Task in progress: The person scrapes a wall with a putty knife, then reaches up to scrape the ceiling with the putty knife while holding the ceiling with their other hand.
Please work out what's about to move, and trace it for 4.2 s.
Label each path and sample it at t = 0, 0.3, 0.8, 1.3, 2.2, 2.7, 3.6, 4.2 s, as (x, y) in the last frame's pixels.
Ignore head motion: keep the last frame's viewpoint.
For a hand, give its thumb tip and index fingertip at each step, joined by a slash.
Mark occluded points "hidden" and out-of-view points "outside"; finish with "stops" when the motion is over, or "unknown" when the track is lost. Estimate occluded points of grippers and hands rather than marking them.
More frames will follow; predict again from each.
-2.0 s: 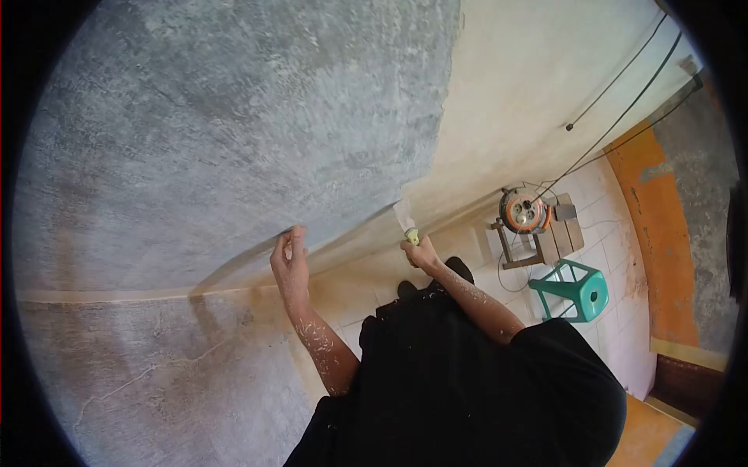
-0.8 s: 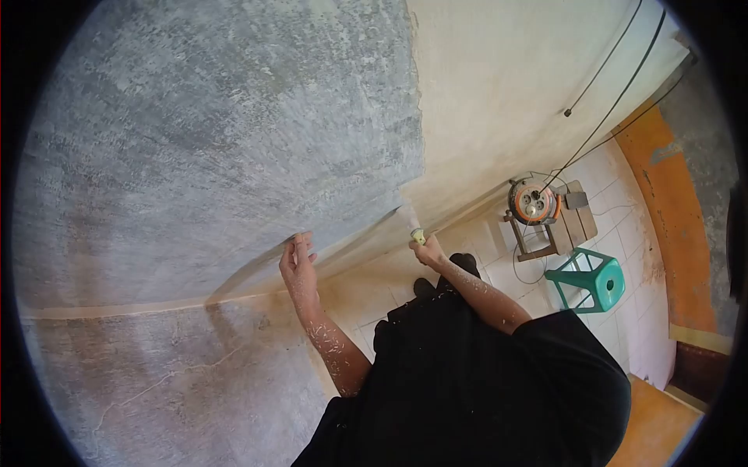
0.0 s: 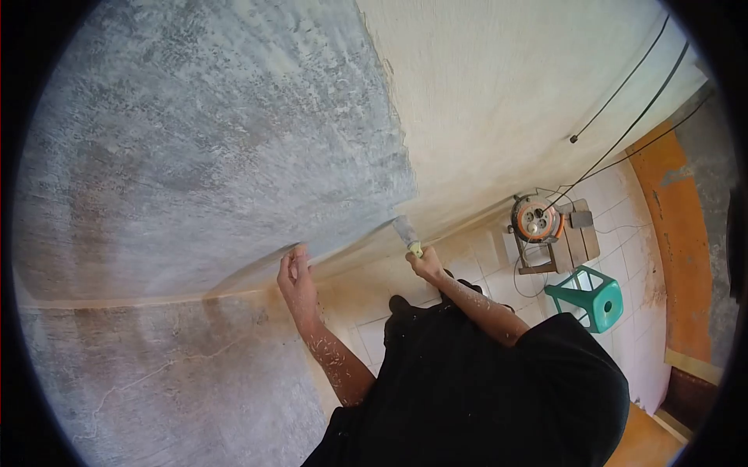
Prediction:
putty knife with yellow-green handle: (410, 238) (414, 244) (396, 229) (416, 240) (413, 235) (413, 237) (416, 236) (412, 226)
right hand: (407, 251)/(412, 258) (413, 253)/(417, 259) (392, 242)/(399, 253) (412, 255)/(416, 263) (405, 251)/(410, 260) (405, 252)/(411, 262) (408, 252)/(413, 262) (405, 235)/(411, 245)

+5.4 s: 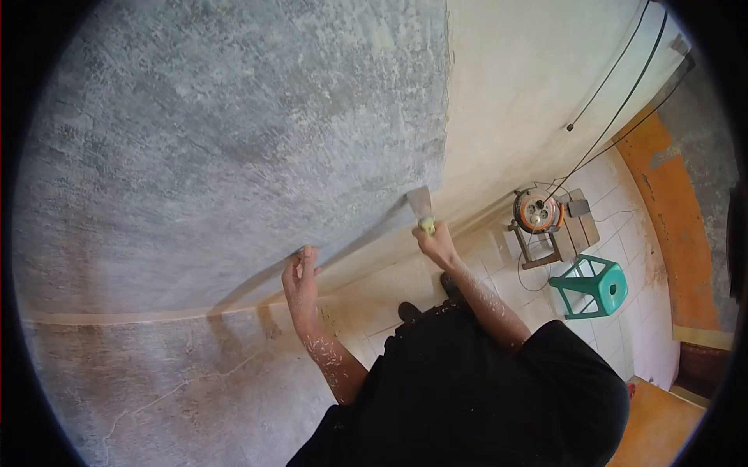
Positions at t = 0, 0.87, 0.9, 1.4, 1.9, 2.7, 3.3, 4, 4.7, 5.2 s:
putty knife with yellow-green handle: (424, 214) (423, 232) (426, 235) (431, 235) (429, 235) (432, 224) (433, 219) (433, 234) stops
right hand: (417, 231)/(421, 240) (420, 250)/(426, 260) (421, 252)/(427, 262) (424, 249)/(430, 258) (425, 250)/(432, 261) (425, 243)/(430, 254) (425, 236)/(432, 246) (428, 254)/(434, 262) (429, 258)/(436, 261) (434, 253)/(439, 258)

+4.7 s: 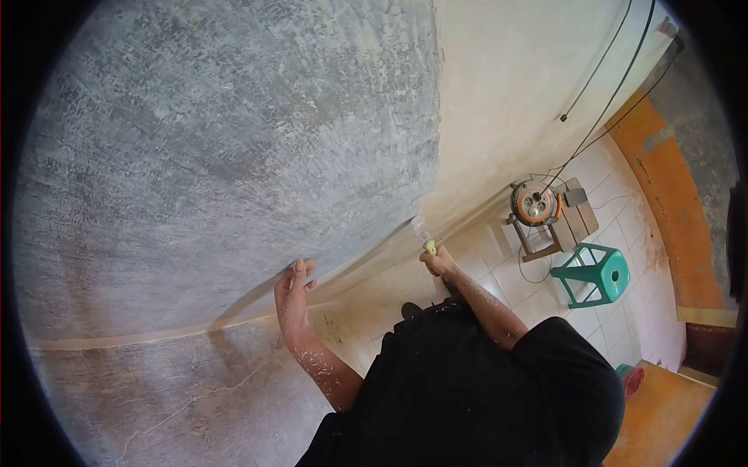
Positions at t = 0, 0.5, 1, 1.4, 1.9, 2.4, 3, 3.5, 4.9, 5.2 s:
putty knife with yellow-green handle: (425, 238) (427, 237) (426, 237) (416, 230) (417, 243) (403, 235) (419, 229) (391, 247) (400, 242) (392, 242)
left hand: (299, 265)/(310, 266) (295, 262)/(306, 263) (377, 280)/(377, 270) (429, 253)/(424, 246) (407, 256)/(416, 269) (402, 245)/(400, 253) (417, 238)/(412, 247) (392, 253)/(390, 265) (401, 252)/(398, 259) (395, 251)/(393, 259)
right hand: (419, 259)/(426, 262) (424, 254)/(430, 259) (419, 255)/(428, 260) (404, 245)/(413, 252) (440, 227)/(434, 227) (456, 159)/(488, 110) (459, 160)/(486, 107) (462, 160)/(484, 107) (464, 156)/(487, 108) unknown

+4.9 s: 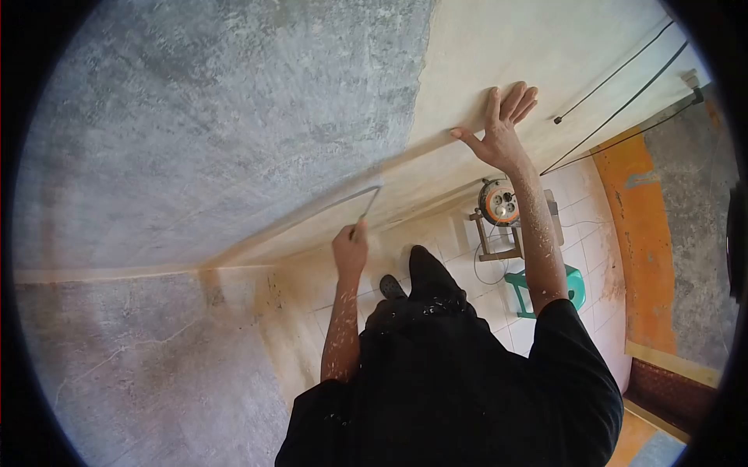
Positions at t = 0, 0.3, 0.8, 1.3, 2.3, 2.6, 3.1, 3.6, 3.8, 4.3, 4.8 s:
putty knife with yellow-green handle: (365, 214) (356, 213) (376, 206) (370, 208) (361, 207) (367, 207) (356, 210) (395, 197) (375, 205) (372, 205) (344, 219)
left hand: (364, 224)/(359, 232) (358, 222)/(354, 231) (371, 217)/(365, 225) (367, 218)/(362, 228) (357, 214)/(352, 229) (365, 212)/(359, 228) (355, 221)/(353, 233) (391, 205)/(385, 212) (373, 213)/(367, 221) (369, 212)/(363, 222) (348, 224)/(345, 235)

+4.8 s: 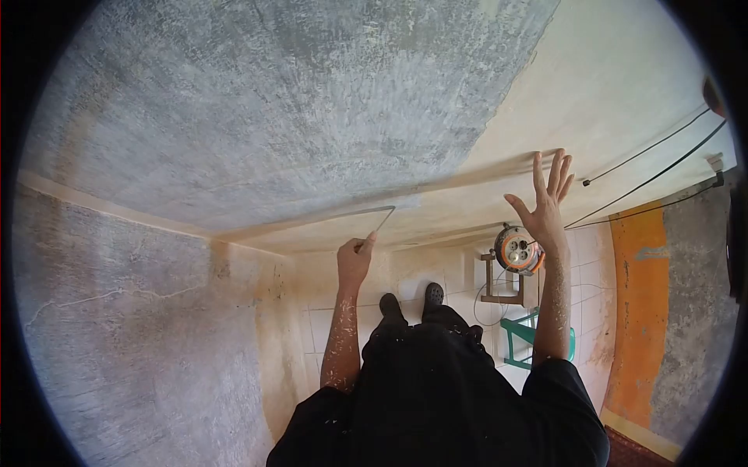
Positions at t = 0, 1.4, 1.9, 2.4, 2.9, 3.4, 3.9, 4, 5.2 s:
putty knife with yellow-green handle: (376, 230) (395, 228) (410, 225) (418, 223) (401, 233) (399, 226) (365, 231) (380, 229) (393, 230)
left hand: (380, 236)/(373, 245) (398, 231)/(389, 243) (404, 228)/(396, 239) (411, 231)/(408, 241) (402, 236)/(400, 248) (395, 231)/(394, 244) (362, 237)/(364, 250) (376, 235)/(374, 251) (390, 236)/(389, 253)
right hand: (508, 195)/(537, 152) (525, 203)/(555, 162) (519, 201)/(545, 165) (514, 199)/(541, 169) (512, 201)/(533, 169) (507, 202)/(528, 168) (527, 212)/(562, 176) (534, 208)/(574, 177) (525, 170)/(572, 147)

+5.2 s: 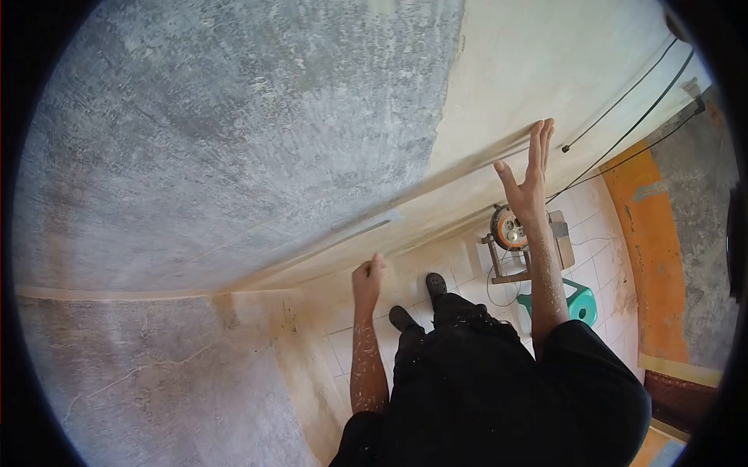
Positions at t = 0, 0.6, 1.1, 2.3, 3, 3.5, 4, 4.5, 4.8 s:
putty knife with yellow-green handle: (380, 249) (386, 244) (397, 240) (407, 236) (390, 242) (396, 237) (384, 244) (407, 232) (394, 238)
left hand: (378, 255)/(381, 271) (388, 245)/(385, 264) (388, 252)/(388, 270) (403, 241)/(402, 258) (387, 249)/(390, 266) (389, 250)/(386, 272) (383, 250)/(382, 271) (400, 238)/(395, 261) (388, 249)/(393, 268)
right hand: (494, 159)/(538, 121) (493, 157)/(543, 120) (494, 163)/(532, 127) (513, 157)/(518, 124) stops

